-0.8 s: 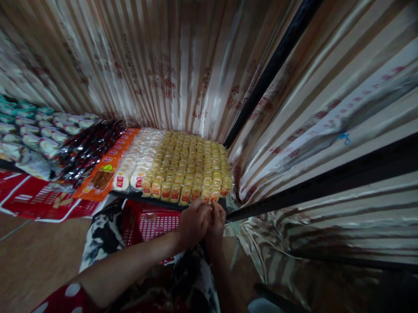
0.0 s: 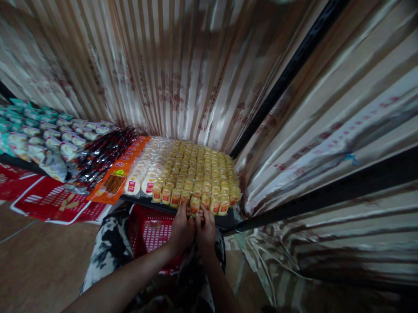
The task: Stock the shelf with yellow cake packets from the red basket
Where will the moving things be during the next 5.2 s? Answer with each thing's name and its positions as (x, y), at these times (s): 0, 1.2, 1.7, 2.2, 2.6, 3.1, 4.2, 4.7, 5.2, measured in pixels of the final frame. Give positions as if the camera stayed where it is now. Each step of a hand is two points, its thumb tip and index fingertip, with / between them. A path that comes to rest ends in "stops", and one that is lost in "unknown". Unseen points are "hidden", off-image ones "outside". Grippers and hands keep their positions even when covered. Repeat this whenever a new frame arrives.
yellow cake packet: (234, 197) (238, 201) (235, 200) (235, 203) (235, 207) stops
left hand: (190, 217)/(188, 201) (239, 206)/(238, 201) (235, 204)/(236, 202) (222, 213)/(227, 204) (181, 222)/(184, 208) (178, 215)/(180, 204) (232, 215)/(231, 213) unknown

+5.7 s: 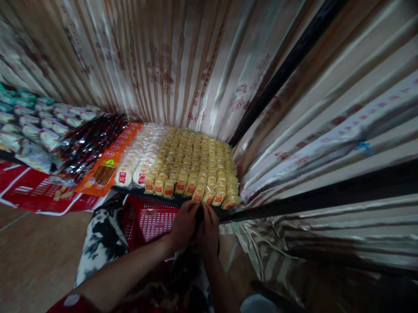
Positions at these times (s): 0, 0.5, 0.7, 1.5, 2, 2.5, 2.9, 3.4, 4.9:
left hand: (194, 215)/(200, 206) (199, 214)/(205, 203) (203, 213)/(208, 201) (165, 204)/(168, 191) (151, 198)/(151, 186) (159, 200)/(162, 188) (166, 202)/(169, 189) (152, 195)/(150, 184) (161, 188)/(155, 174)
right hand: (205, 220)/(205, 204) (209, 213)/(212, 197) (209, 211)/(212, 196) (172, 203)/(167, 188) (168, 195)/(174, 183) (169, 190)/(175, 179) (172, 192)/(176, 182) (169, 189)/(169, 182) (170, 187)/(173, 176)

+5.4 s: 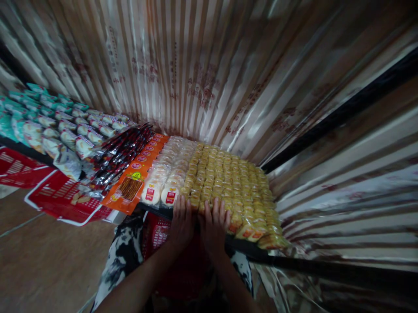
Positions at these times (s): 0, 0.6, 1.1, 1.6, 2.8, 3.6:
left hand: (192, 216)/(189, 202) (195, 215)/(194, 201) (204, 216)/(200, 201) (205, 216)/(201, 200) (194, 213)/(190, 196) (171, 188)/(167, 176)
right hand: (202, 216)/(205, 203) (203, 193)/(202, 180) (188, 180)/(187, 169) (190, 172)/(191, 162) (190, 172)/(189, 167) (164, 157)/(170, 150)

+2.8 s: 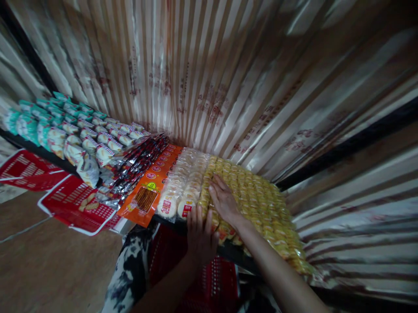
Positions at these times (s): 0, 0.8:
left hand: (213, 230)/(210, 212) (188, 201)/(185, 189)
right hand: (210, 187)/(207, 181) (180, 169)/(185, 162)

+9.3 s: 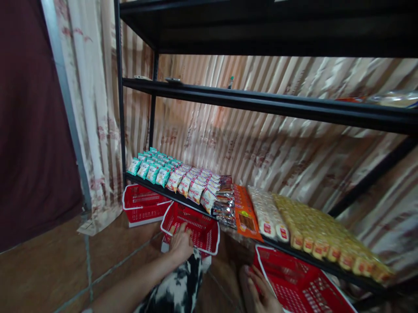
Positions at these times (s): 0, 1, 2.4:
left hand: (186, 240)/(192, 235) (147, 193)/(152, 182) (147, 164)/(154, 164)

